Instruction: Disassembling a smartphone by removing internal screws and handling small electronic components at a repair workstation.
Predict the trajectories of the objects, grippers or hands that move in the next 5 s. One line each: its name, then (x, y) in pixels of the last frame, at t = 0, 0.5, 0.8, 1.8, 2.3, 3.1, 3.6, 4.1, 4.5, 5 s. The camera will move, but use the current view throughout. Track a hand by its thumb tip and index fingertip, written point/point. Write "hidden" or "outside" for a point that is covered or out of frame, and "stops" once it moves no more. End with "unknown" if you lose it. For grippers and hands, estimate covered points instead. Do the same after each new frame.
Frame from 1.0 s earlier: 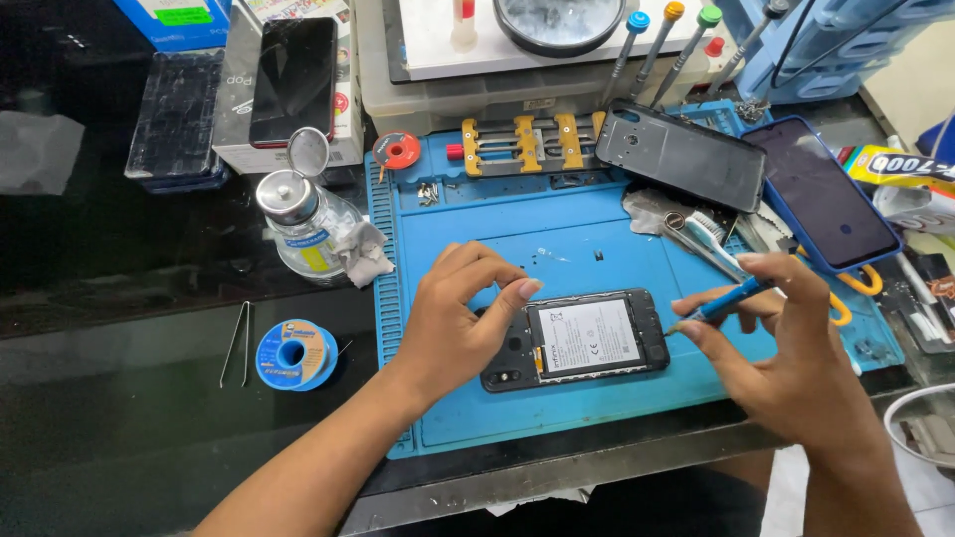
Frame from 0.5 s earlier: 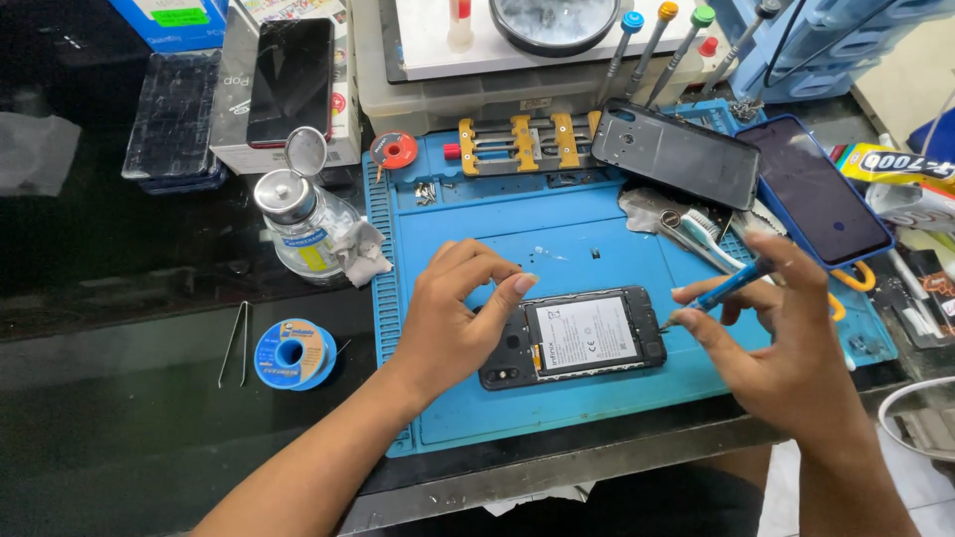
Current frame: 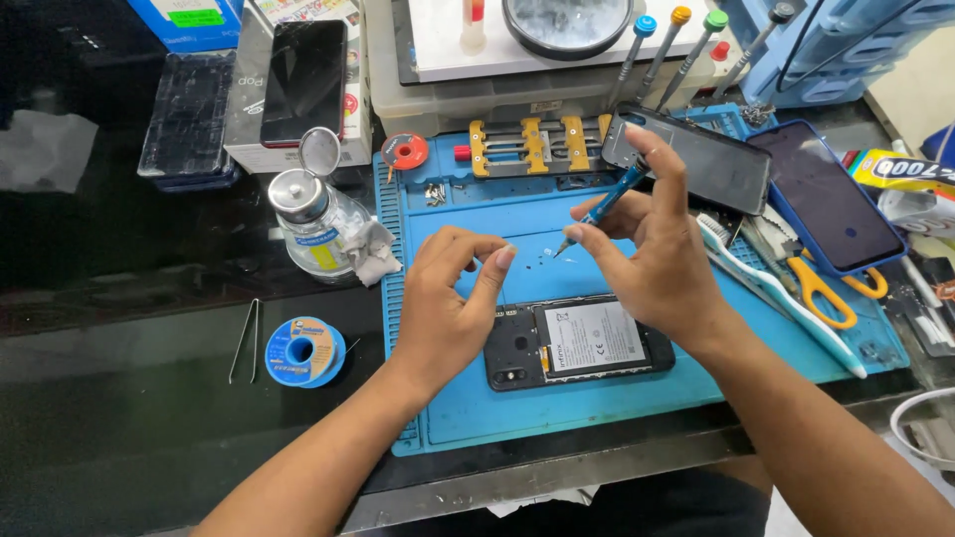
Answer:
blue precision screwdriver: (604, 206) (585, 213) (655, 230) (756, 330) (755, 329) (719, 328) (671, 315) (665, 315) (722, 320) (771, 337)
left hand: (508, 255)/(512, 259) (510, 256)/(514, 260) (507, 256)/(512, 261) (511, 257)/(513, 269) (511, 258)/(513, 267) (594, 368)/(587, 326) (580, 346)/(566, 335) (580, 348)/(565, 334) (581, 347)/(572, 318) (570, 322)/(563, 305)
right hand: (574, 235)/(628, 140) (557, 242)/(601, 155) (622, 257)/(686, 163) (736, 341)/(807, 274) (734, 342)/(801, 276) (692, 339)/(783, 277) (634, 328)/(734, 264) (623, 332)/(727, 267) (674, 328)/(830, 274) (723, 344)/(854, 299)

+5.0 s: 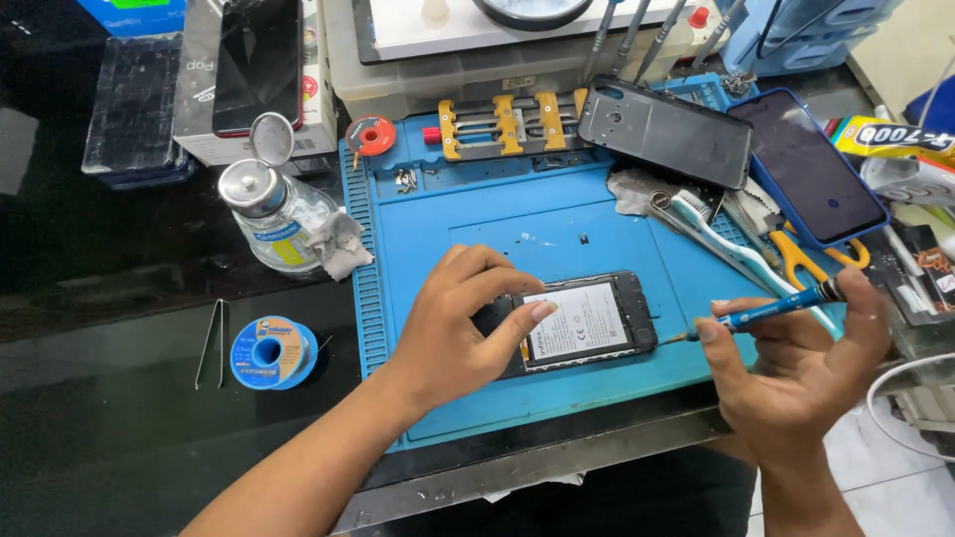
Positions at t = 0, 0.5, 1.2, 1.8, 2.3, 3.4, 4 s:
blue precision screwdriver: (754, 315) (715, 310) (720, 305) (716, 312) (715, 309) (671, 161) (691, 162)
left hand: (547, 309)/(540, 291) (543, 303)/(537, 289) (535, 292)/(530, 282) (522, 278)/(522, 276) (512, 267)/(514, 271) (459, 230)/(463, 233) (421, 207)/(429, 223)
right hand: (706, 323)/(837, 273) (673, 351)/(751, 280) (670, 340)/(758, 277) (663, 346)/(757, 280) (676, 343)/(747, 281) (640, 186)/(729, 80) (661, 179)/(747, 96)

